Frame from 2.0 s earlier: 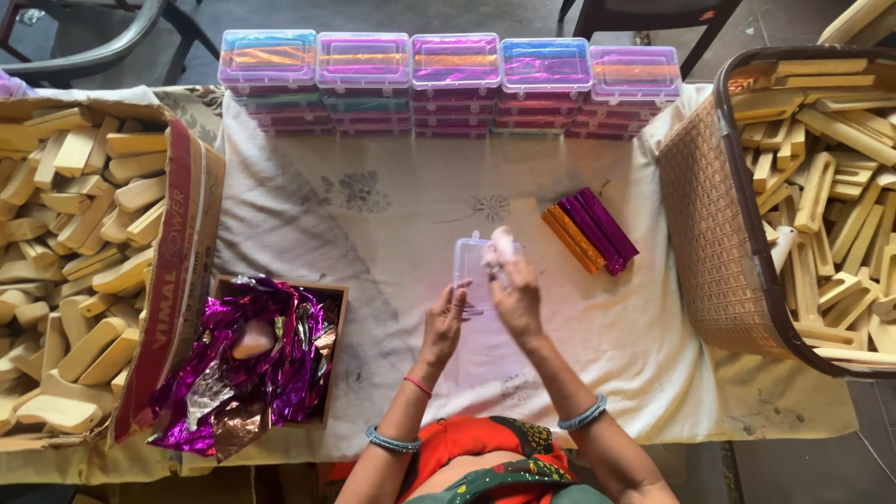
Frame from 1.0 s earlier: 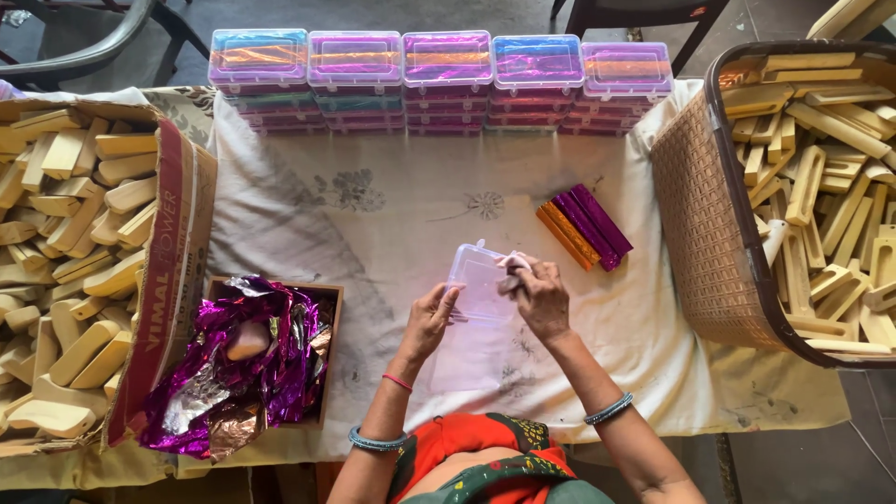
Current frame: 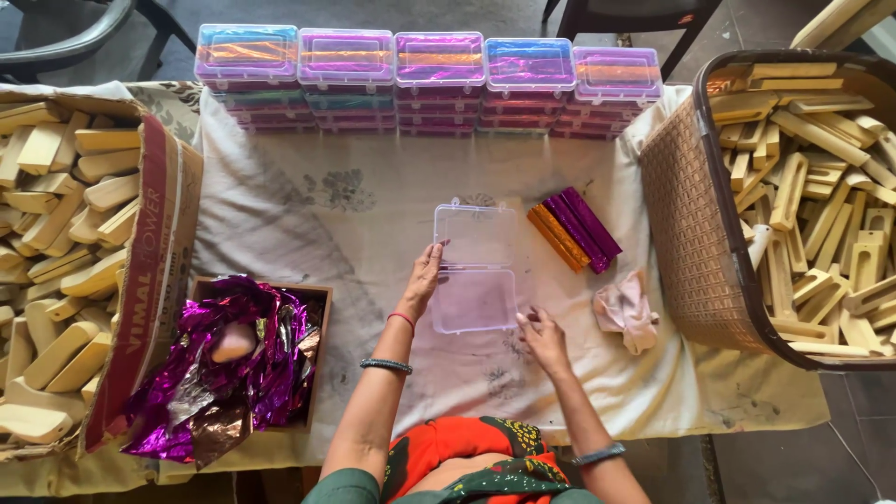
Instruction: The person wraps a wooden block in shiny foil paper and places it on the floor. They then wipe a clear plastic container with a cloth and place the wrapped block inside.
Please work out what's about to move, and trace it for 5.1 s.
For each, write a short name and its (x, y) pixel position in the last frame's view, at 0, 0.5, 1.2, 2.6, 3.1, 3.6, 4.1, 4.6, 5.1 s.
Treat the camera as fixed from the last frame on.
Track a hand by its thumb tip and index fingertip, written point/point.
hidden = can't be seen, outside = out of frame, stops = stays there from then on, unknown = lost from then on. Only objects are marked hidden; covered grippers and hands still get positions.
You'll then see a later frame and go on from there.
orange foil-wrapped block: (557, 237) (557, 237) (557, 237) (553, 246) (490, 285) (472, 287) stops
left hand: (436, 245)/(449, 244) (458, 319)/(430, 281) (443, 317)/(424, 288) (443, 305)/(427, 285) stops
right hand: (518, 317)/(530, 306) (513, 300)/(513, 296) (589, 260)/(597, 252) (557, 253)/(568, 237) (506, 295)/(493, 281) (475, 294)/(473, 281) (473, 293)/(469, 280) (473, 292)/(471, 283) (475, 295)/(467, 275)

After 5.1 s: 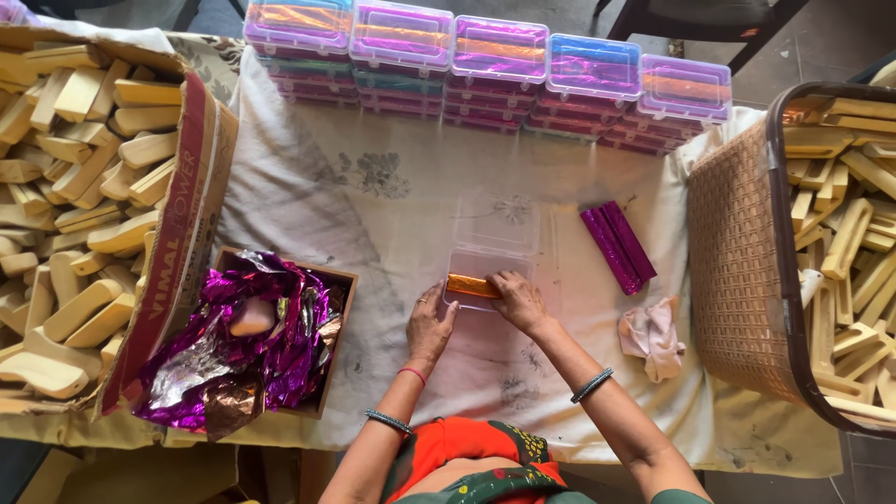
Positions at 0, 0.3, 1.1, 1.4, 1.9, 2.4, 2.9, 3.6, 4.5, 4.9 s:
purple foil-wrapped block: (609, 251) (609, 251) (601, 247) (595, 249) (591, 248) (550, 233) (488, 259) (485, 271) (504, 259) (493, 268)
left hand: (457, 303)/(442, 280) (457, 306)/(444, 285) (457, 307)/(443, 286) (457, 307)/(443, 286) (457, 307)/(443, 285) (457, 305)/(443, 283) (454, 306)/(441, 284) (457, 297)/(437, 264) (459, 275)/(459, 245) (465, 285)/(452, 248)
right hand: (493, 297)/(487, 276) (546, 273)/(551, 261) (606, 271)/(615, 264) (602, 269)/(613, 250) (604, 270)/(608, 257) (547, 257)/(548, 239) (503, 274)/(501, 252) (509, 279)/(504, 268) (512, 278)/(512, 258) (513, 283)/(512, 269)

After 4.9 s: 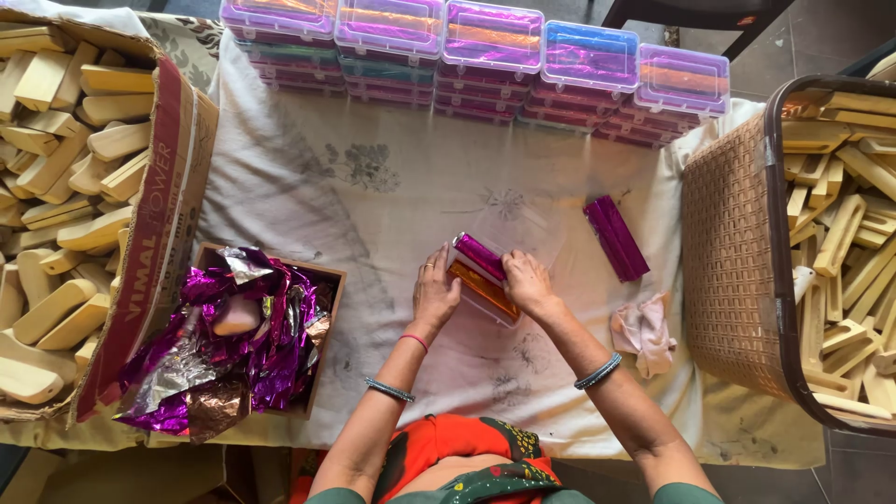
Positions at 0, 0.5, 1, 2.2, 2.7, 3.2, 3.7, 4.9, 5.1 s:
left hand: (457, 279)/(444, 242) (467, 251)/(462, 239) (471, 251)/(465, 241) (469, 256)/(473, 244) (468, 256)/(467, 241) (463, 259)/(474, 245) (467, 259)/(468, 247) (463, 254)/(460, 230) (469, 284)/(473, 238)
right hand: (506, 277)/(506, 263) (508, 274)/(505, 267) (492, 275)/(490, 247) (514, 292)/(514, 274) (522, 296)/(528, 279) (510, 289)/(515, 266) (516, 289)/(526, 279) (519, 300)/(545, 285) (502, 309)/(518, 290)

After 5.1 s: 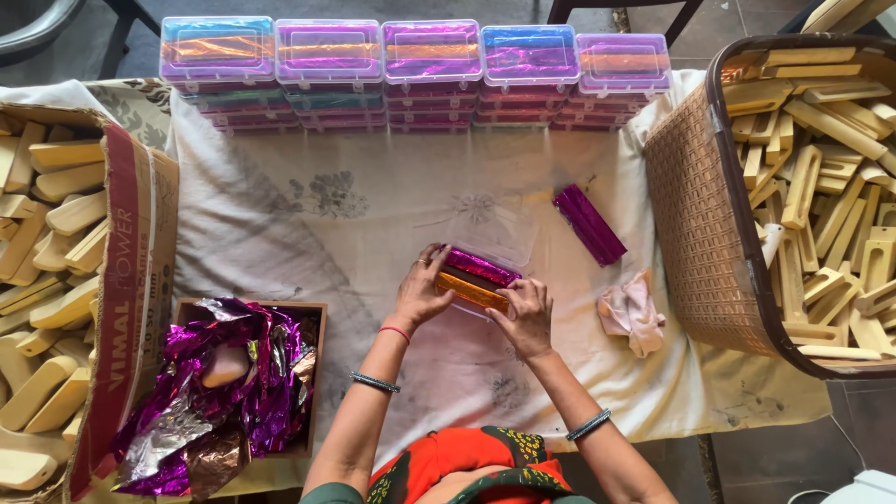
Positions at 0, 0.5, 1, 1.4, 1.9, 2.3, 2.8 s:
left hand: (452, 292)/(448, 246) (451, 288)/(439, 238) (444, 283)/(443, 237) (445, 281)/(443, 234) (425, 284)/(416, 268) (424, 291)/(421, 275) (423, 290)/(421, 275)
right hand: (488, 311)/(500, 290) (490, 308)/(498, 290) (490, 300)/(494, 273) (492, 293)/(500, 260) (580, 236)/(594, 221) (593, 223)/(598, 215) (577, 235)/(591, 210)

